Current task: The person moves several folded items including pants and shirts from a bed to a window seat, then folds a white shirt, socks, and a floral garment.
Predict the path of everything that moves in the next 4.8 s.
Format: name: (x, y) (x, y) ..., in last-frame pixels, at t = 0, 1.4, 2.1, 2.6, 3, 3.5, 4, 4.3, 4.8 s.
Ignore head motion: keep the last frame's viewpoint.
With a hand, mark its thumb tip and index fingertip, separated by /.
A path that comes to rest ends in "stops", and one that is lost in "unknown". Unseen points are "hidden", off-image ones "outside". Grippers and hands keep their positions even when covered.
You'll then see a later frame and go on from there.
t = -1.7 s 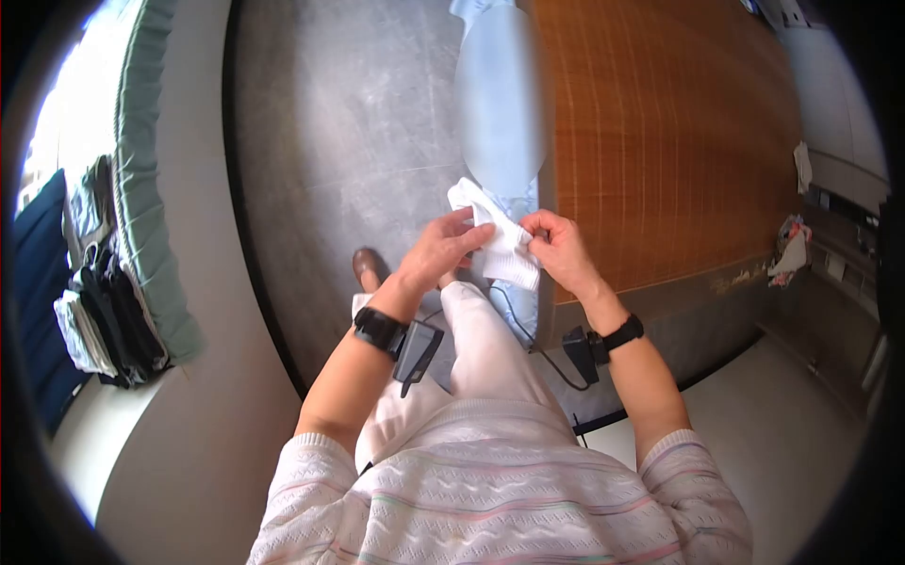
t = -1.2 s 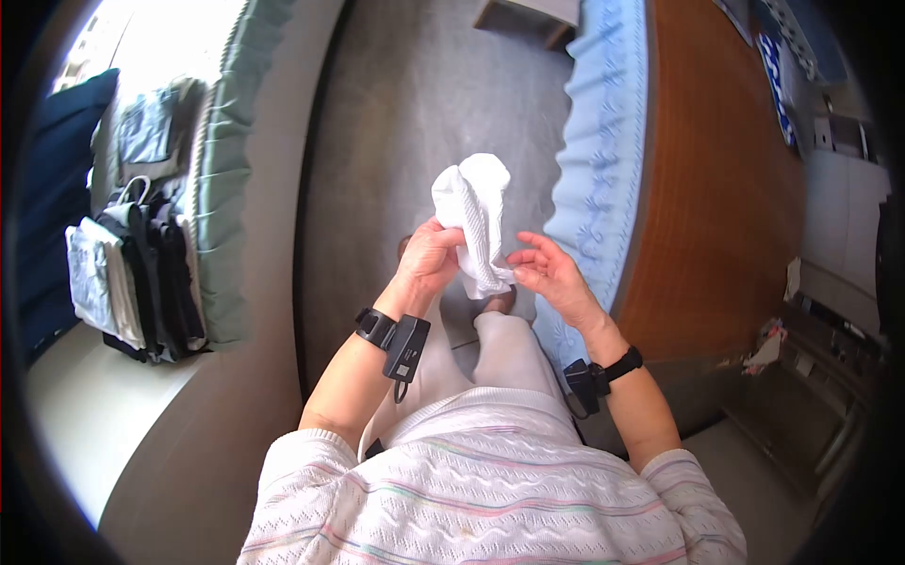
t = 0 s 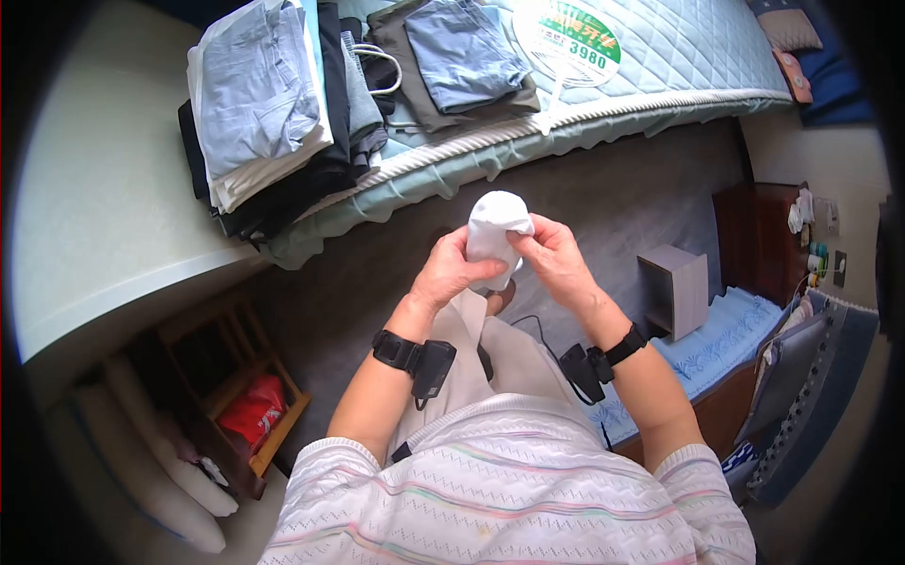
white socks: (495, 237) (396, 67) (412, 91) (275, 22) (104, 68) (226, 69) (295, 9) (273, 35) hidden
left hand: (503, 265)/(500, 235) (402, 129)/(392, 116) (421, 145)/(427, 136) (320, 114)/(327, 82) (157, 117)/(169, 84) (176, 110)/(172, 82) (279, 66)/(282, 24) (475, 180)/(502, 149) (586, 405)/(602, 402)
right hand: (513, 230)/(501, 228) (417, 70)/(407, 58) (442, 94)/(437, 99) (406, 4)/(384, 6) (238, 7)/(223, 16) (502, 131)/(489, 125) (582, 419)/(570, 403) (565, 477)/(555, 457) (474, 550)/(474, 536)

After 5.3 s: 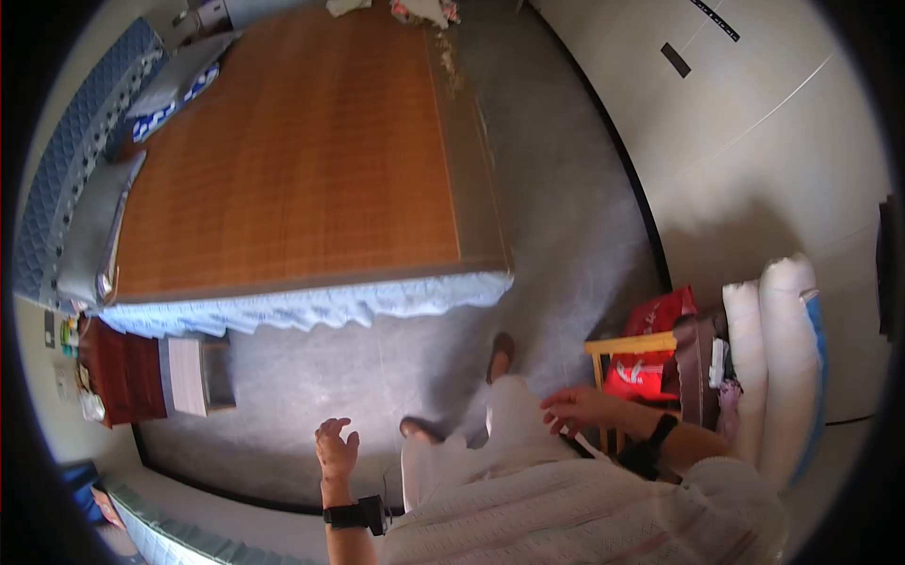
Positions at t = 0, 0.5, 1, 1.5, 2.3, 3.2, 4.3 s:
light grey bra top: (424, 8) (424, 8) (424, 8) (424, 8) (424, 8) (406, 21) (358, 7)
leopard print garment: hidden hidden outside outside outside outside (418, 9)
left hand: (352, 436)/(345, 421) (488, 291)/(481, 283) (496, 252)/(483, 254) (523, 170)/(515, 175) (476, 24)/(470, 26) (426, 3)/(417, 3) (441, 7)/(438, 9)
right hand: (551, 409)/(542, 408) (677, 287)/(667, 288) (655, 154)/(647, 155) (643, 79)/(638, 83) outside/(565, 1) outside outside

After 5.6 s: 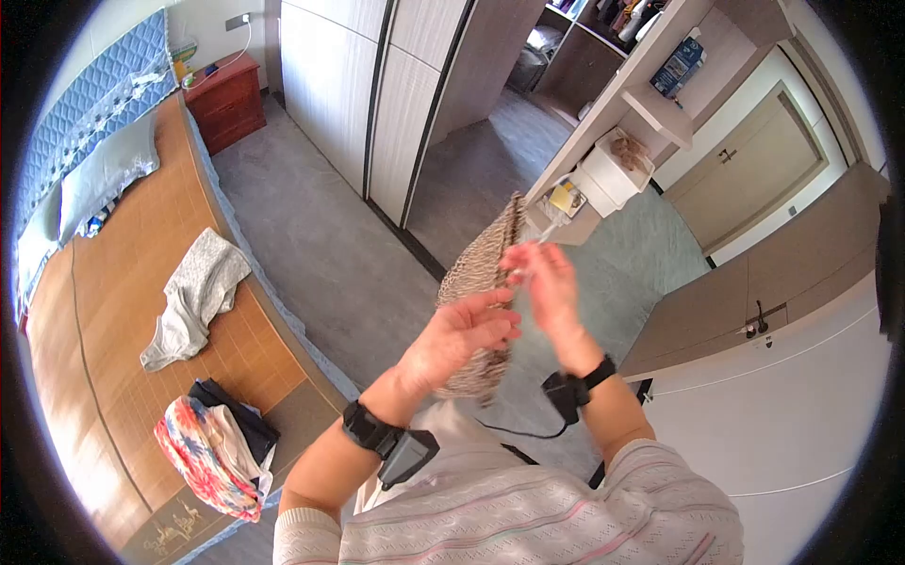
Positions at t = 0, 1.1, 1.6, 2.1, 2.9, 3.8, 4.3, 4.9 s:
leopard print garment: (478, 290) (588, 188) (556, 131) hidden hidden hidden hidden hidden
sliding wardrobe door: (410, 99) (410, 99) (410, 99) (468, 47) (351, 57) (186, 94) stops
red and blue floral garment: (198, 455) (198, 455) (198, 455) (198, 455) (198, 455) (194, 478) (154, 360) (201, 282)
cream folded garment: (233, 441) (233, 441) (233, 441) (233, 441) (233, 441) (233, 441) (233, 441) (209, 476)
left hand: (499, 319)/(509, 298) (337, 234)/(339, 236) (301, 171)/(305, 175) (259, 184)/(261, 188) (267, 253)/(268, 261) (175, 447)/(180, 449) (175, 308)/(162, 316) (207, 456)/(197, 464)
right hand: (533, 244)/(521, 249) (631, 155)/(639, 156) (479, 64)/(498, 57) (447, 35)/(458, 37) (379, 20)/(392, 21) (212, 161)/(217, 156) (149, 328)/(153, 336) (194, 256)/(193, 263)

